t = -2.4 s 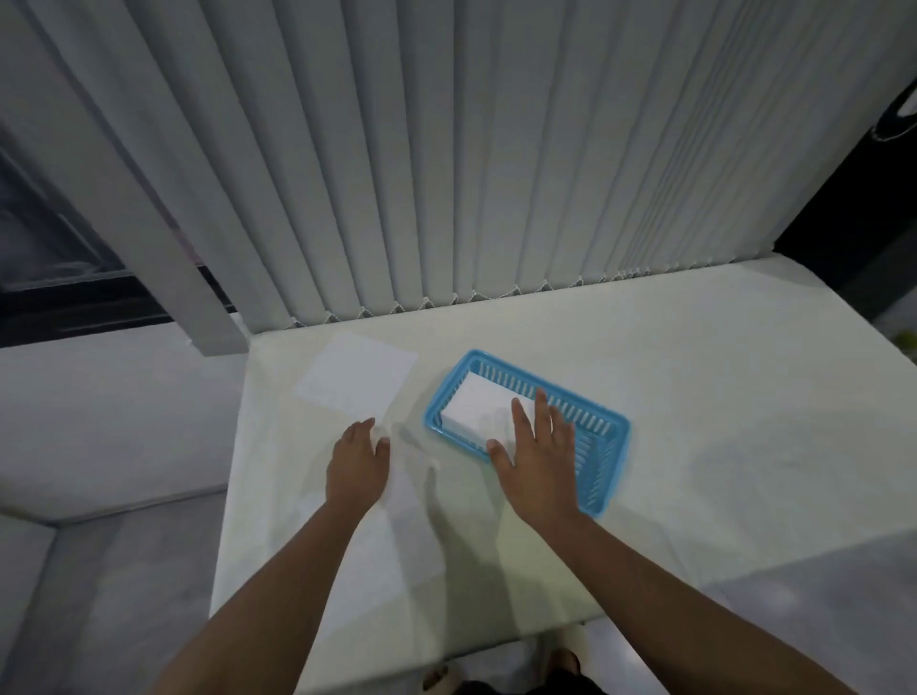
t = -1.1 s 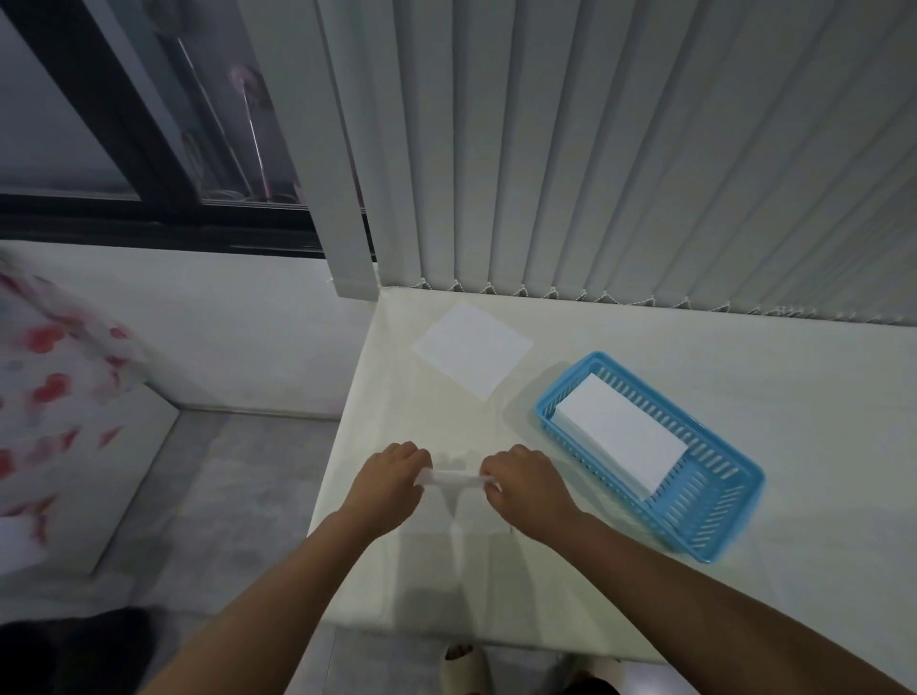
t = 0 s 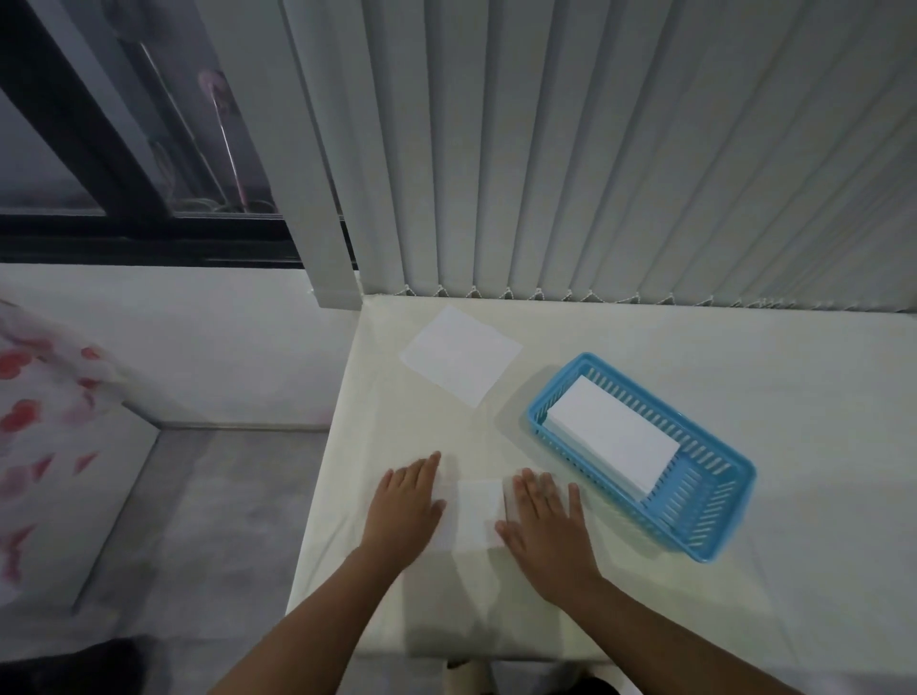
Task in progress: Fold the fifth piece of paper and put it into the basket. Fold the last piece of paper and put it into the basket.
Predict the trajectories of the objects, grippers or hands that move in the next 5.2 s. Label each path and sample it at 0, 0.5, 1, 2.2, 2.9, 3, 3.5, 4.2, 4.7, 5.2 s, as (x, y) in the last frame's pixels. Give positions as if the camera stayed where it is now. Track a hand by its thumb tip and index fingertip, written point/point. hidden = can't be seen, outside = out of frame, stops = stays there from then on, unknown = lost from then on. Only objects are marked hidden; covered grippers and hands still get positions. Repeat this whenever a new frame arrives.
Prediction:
white paper sheet: (470, 516) (464, 460) (544, 393) (615, 437) (609, 436) (608, 436) (614, 432) (586, 434) stops
left hand: (442, 494)/(431, 450) (449, 443)/(441, 443) (521, 389)/(529, 391) (537, 384)/(554, 387) (537, 389)/(557, 390) (538, 389)/(558, 390) (558, 385)/(570, 366) (610, 426)/(605, 389) (460, 381)/(445, 363) (431, 352)/(407, 331)
right hand: (505, 518)/(525, 512) (514, 488)/(514, 506) (555, 415)/(565, 430) (662, 473)/(677, 488) (656, 460)/(659, 474) (656, 460)/(661, 474) (660, 450)/(680, 434) (622, 450)/(651, 424) (597, 371)/(609, 353) (475, 330)/(469, 309)

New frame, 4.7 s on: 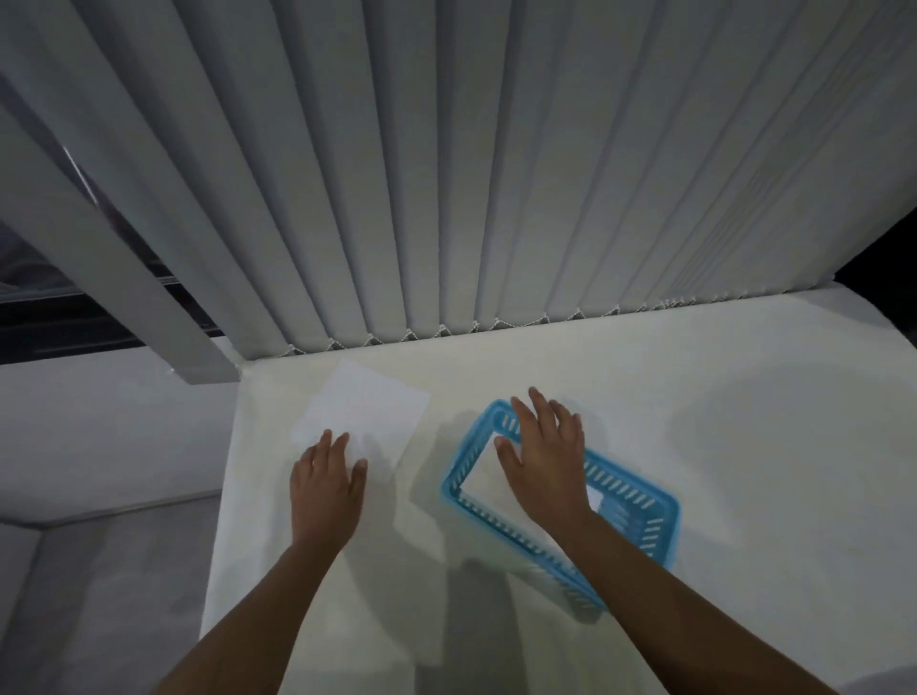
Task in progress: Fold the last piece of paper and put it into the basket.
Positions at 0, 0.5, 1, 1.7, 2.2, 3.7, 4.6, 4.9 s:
white paper sheet: (361, 418) (361, 418) (348, 431) (357, 438) (367, 432) (503, 448) (533, 492) (531, 492)
left hand: (359, 461)/(340, 438) (324, 426)/(293, 404) (293, 421)/(300, 409) (335, 438)/(325, 424) (342, 432)/(335, 435) (450, 432)/(454, 431) (446, 457)/(471, 448) (438, 452)/(457, 434)
right hand: (503, 435)/(515, 404) (372, 391)/(362, 365) (348, 376)/(331, 364) (384, 417)/(367, 396) (396, 411)/(390, 380) (541, 484)/(531, 482) (596, 533)/(593, 546) (594, 527)/(587, 537)

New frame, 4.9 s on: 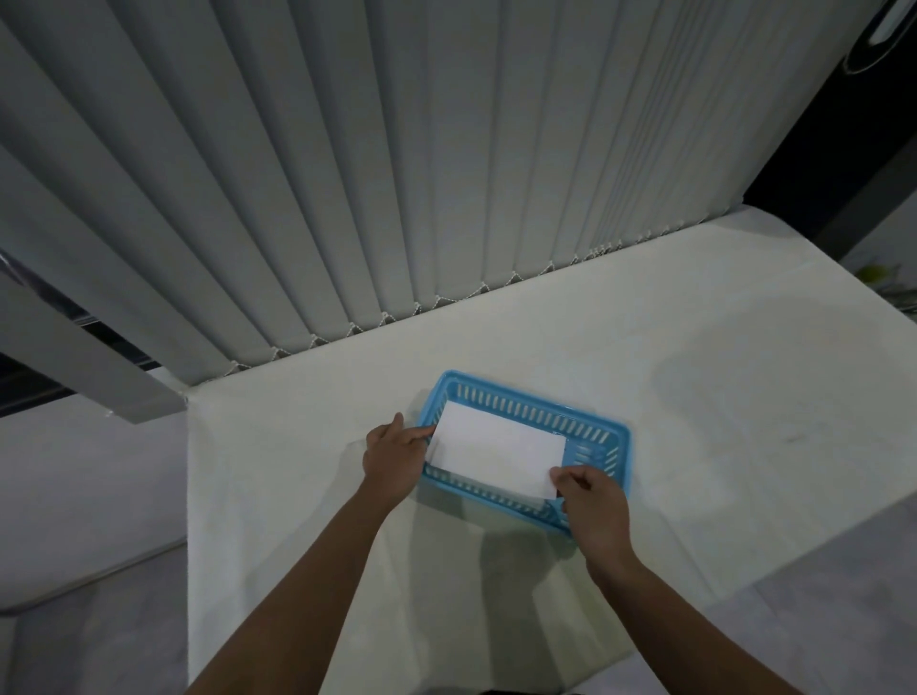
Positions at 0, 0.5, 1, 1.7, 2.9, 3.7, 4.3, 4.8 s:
blue plastic basket: (523, 453) (523, 453) (523, 453) (523, 453) (520, 453) (615, 335) (681, 267) (677, 280)
left hand: (400, 433)/(417, 413) (417, 432)/(436, 414) (436, 429)/(435, 415) (469, 433)/(462, 398) (434, 398)/(441, 408) (563, 295)/(554, 302) (664, 233)/(642, 254) (662, 252)/(647, 267)
right hand: (556, 469)/(552, 480) (552, 465)/(548, 475) (548, 469)/(554, 496) (523, 460)/(532, 431) (585, 472)/(639, 465) (705, 317)/(719, 318) (768, 218)/(760, 231) (759, 222)/(757, 230)

